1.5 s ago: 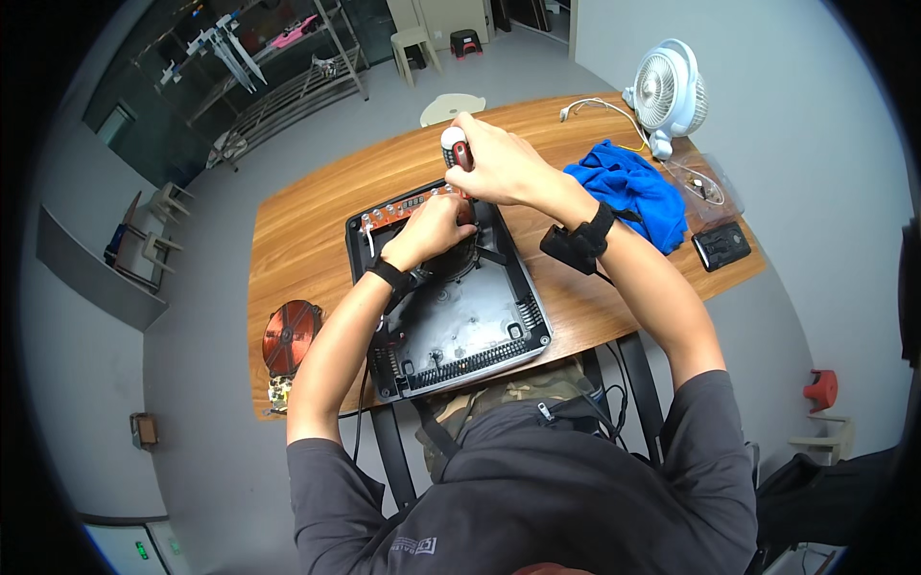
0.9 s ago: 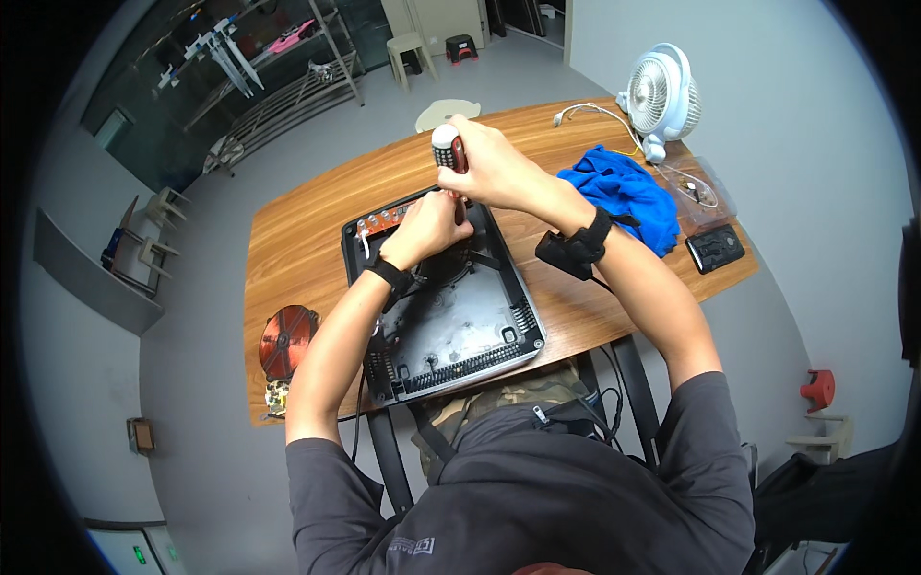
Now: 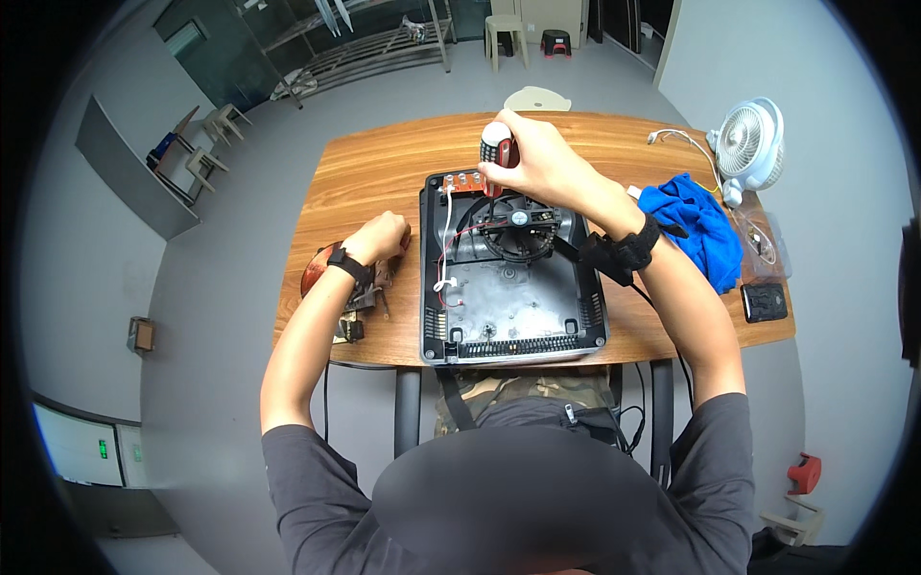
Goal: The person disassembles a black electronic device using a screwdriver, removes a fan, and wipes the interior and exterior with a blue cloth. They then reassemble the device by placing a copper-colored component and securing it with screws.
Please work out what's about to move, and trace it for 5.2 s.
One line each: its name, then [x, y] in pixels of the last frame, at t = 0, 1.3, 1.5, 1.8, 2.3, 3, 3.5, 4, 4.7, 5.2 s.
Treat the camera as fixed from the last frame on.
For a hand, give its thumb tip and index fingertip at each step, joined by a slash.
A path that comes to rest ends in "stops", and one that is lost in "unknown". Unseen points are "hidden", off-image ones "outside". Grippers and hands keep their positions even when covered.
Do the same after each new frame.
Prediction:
red and white screwdriver: [495, 170] [466, 171] [467, 171] [467, 166] [460, 169] [456, 168] [456, 160] [458, 161] [471, 160] [467, 159]
left hand: [399, 255]/[400, 247] [475, 203]/[472, 192] [472, 203]/[468, 193] [473, 189]/[473, 184] [483, 188]/[474, 182] [480, 184]/[469, 180] [478, 194]/[473, 186] [488, 200]/[479, 187] [482, 188]/[478, 174] [490, 190]/[473, 170]
right hand: [482, 166]/[497, 139] [454, 173]/[466, 141] [454, 172]/[467, 142] [459, 173]/[468, 147] [449, 152]/[468, 141] [441, 147]/[470, 144] [446, 162]/[461, 147] [452, 168]/[467, 151] [462, 166]/[474, 139] [453, 167]/[473, 140]

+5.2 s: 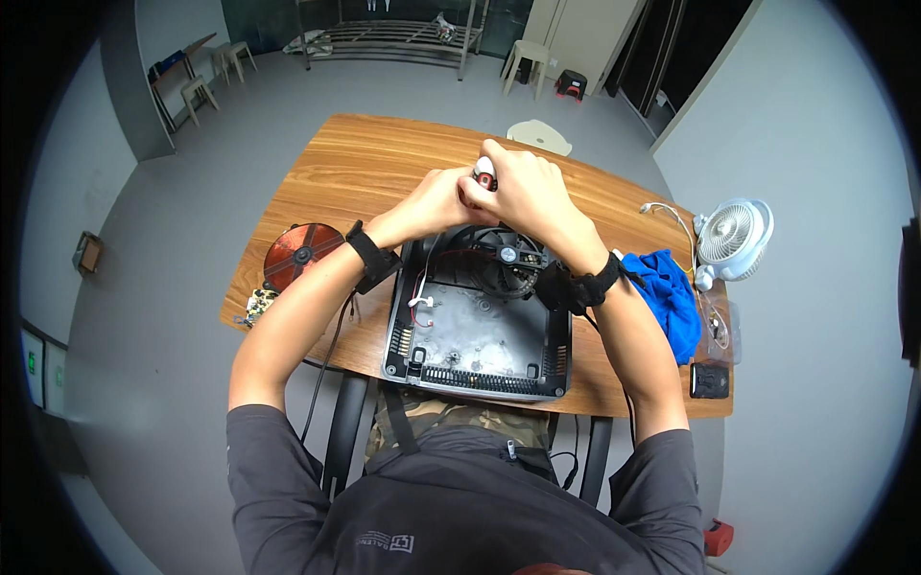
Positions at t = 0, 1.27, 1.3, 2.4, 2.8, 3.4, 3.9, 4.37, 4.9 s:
red and white screwdriver: [484, 185] [554, 214] [556, 212] [563, 201] [573, 209] [567, 212] [604, 218] [628, 230] [626, 250]
left hand: [493, 222]/[481, 195] [476, 228]/[471, 216] [478, 227]/[472, 216] [480, 223]/[464, 211] [479, 228]/[469, 214] [455, 240]/[457, 230] [462, 245]/[464, 241] [432, 221]/[427, 216] [358, 252]/[359, 246]
right hand: [468, 188]/[494, 168] [470, 189]/[496, 172] [468, 187]/[497, 172] [463, 184]/[487, 163] [471, 188]/[496, 170] [465, 187]/[483, 174] [481, 183]/[500, 173] [496, 179]/[512, 174] [495, 186]/[507, 185]

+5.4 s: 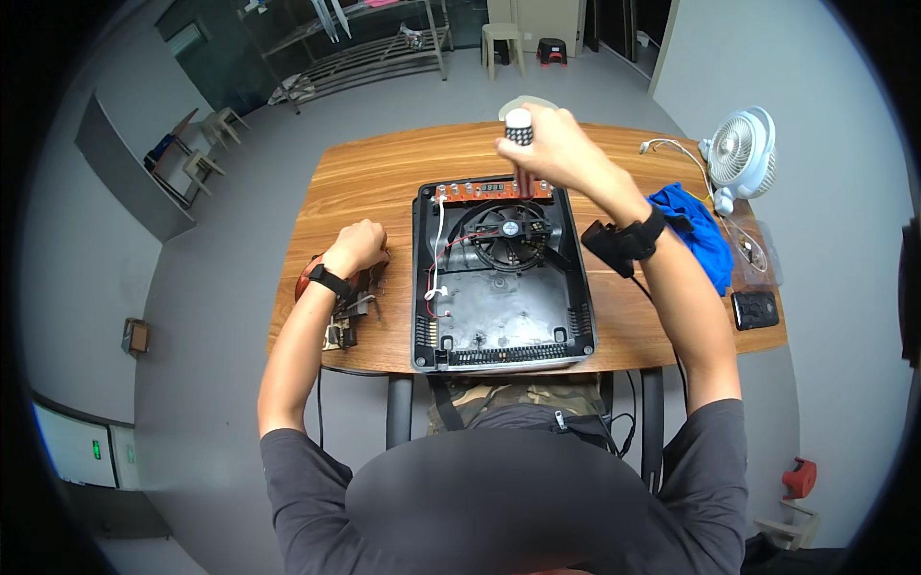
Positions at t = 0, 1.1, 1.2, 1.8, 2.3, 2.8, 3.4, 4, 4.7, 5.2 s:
red and white screwdriver: [522, 162] [615, 252] [617, 254] [619, 234] [619, 234] [619, 234] [619, 234] [619, 234] [619, 234] [617, 249]
black cooling fan: [511, 230] [510, 230] [511, 230] [511, 230] [509, 229] [492, 208] [384, 193] [368, 220] stops
left hand: [384, 256]/[376, 249] [485, 242]/[487, 223] [483, 241]/[486, 223] [482, 241]/[486, 223] [477, 241]/[484, 223] [457, 219]/[464, 203] [363, 205]/[371, 188] [345, 222]/[349, 217] [399, 201]/[406, 187] [480, 202]/[484, 189]
right hand: [500, 138]/[522, 135] [595, 228]/[614, 211] [594, 228]/[614, 211] [567, 200]/[587, 190] [530, 242]/[535, 225] [518, 215]/[519, 196] [410, 198]/[421, 184] [463, 197]/[469, 189] [598, 208]/[619, 205] [596, 229]/[615, 230]

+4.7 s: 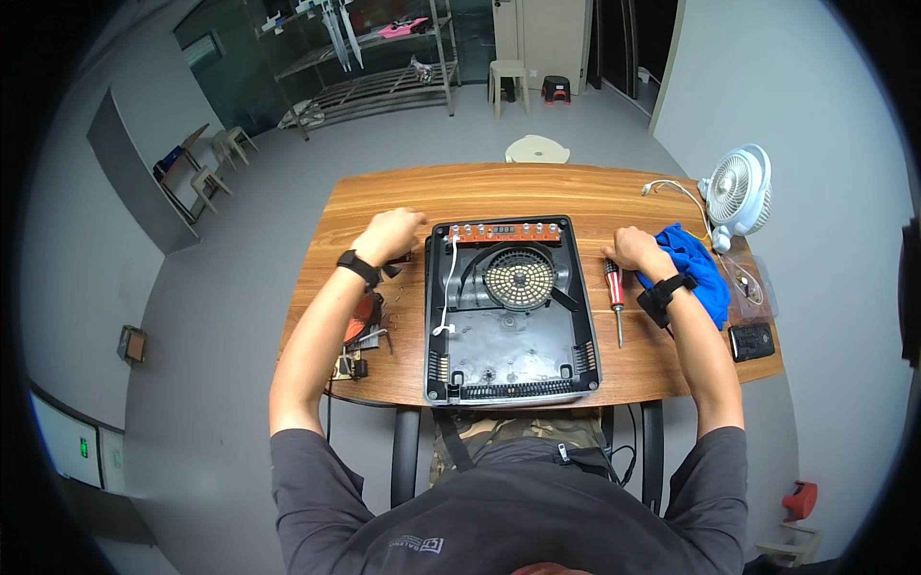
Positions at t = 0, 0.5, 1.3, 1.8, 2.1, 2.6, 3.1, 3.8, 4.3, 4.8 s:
red and white screwdriver: [614, 292] [623, 293] [581, 173] [596, 180] [602, 179] [613, 167] [604, 168] [604, 169] [601, 172] [594, 173]
left hand: [413, 237]/[420, 224] [491, 242]/[496, 230] stops
right hand: [603, 250]/[622, 247] [601, 270]/[618, 271] [545, 158]/[560, 147] [554, 172]/[570, 160] [553, 172]/[570, 164] [554, 179]/[567, 165] [555, 184]/[563, 168] [557, 174]/[574, 169] [560, 175]/[570, 164] [549, 176]/[553, 169]

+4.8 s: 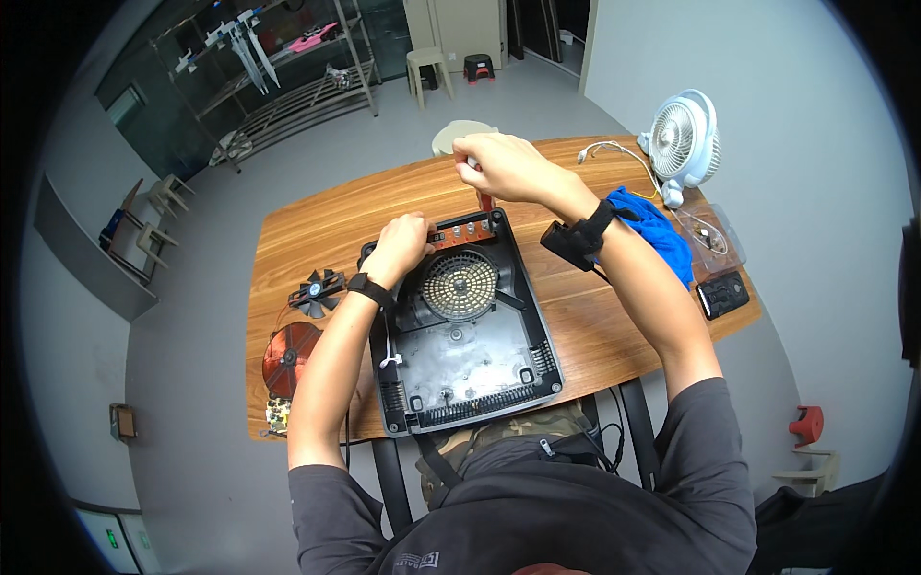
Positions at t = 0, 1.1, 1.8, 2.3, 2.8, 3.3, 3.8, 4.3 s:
right hand: [466, 172]/[470, 162] [472, 173]/[475, 159] [473, 181]/[480, 155] [474, 178]/[476, 146] [473, 176]/[477, 149] [477, 172]/[484, 148] [480, 170]/[489, 149] [482, 170]/[494, 147]

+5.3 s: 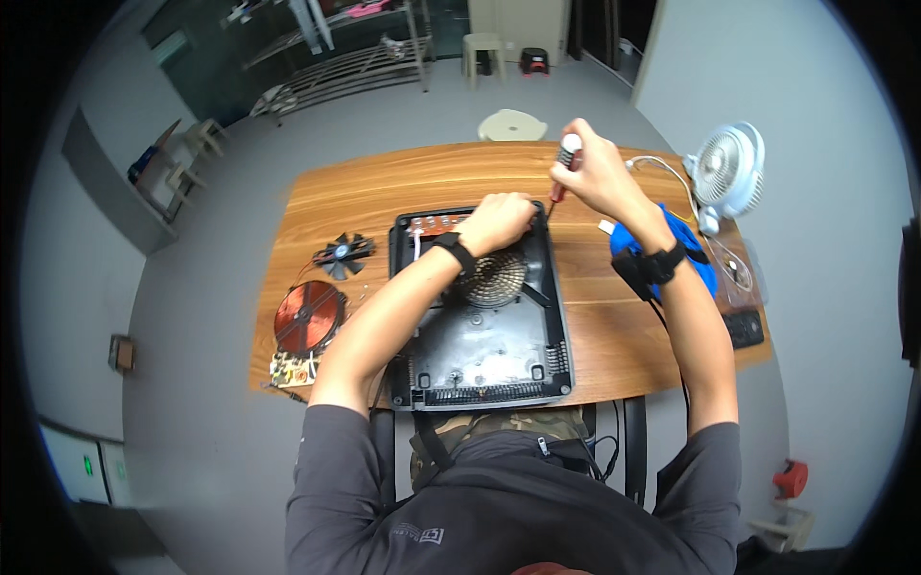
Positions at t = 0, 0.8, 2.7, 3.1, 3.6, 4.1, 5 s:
red and white screwdriver: [563, 172] [531, 174] [530, 171] stops
left hand: [526, 226]/[523, 220] [371, 271]/[368, 270] [502, 225]/[507, 213] stops
right hand: [554, 165]/[565, 150] [523, 161]/[536, 140] [518, 154]/[530, 136] [519, 153]/[531, 135] [509, 151]/[528, 135] [521, 149]/[531, 133] [519, 145]/[531, 127]

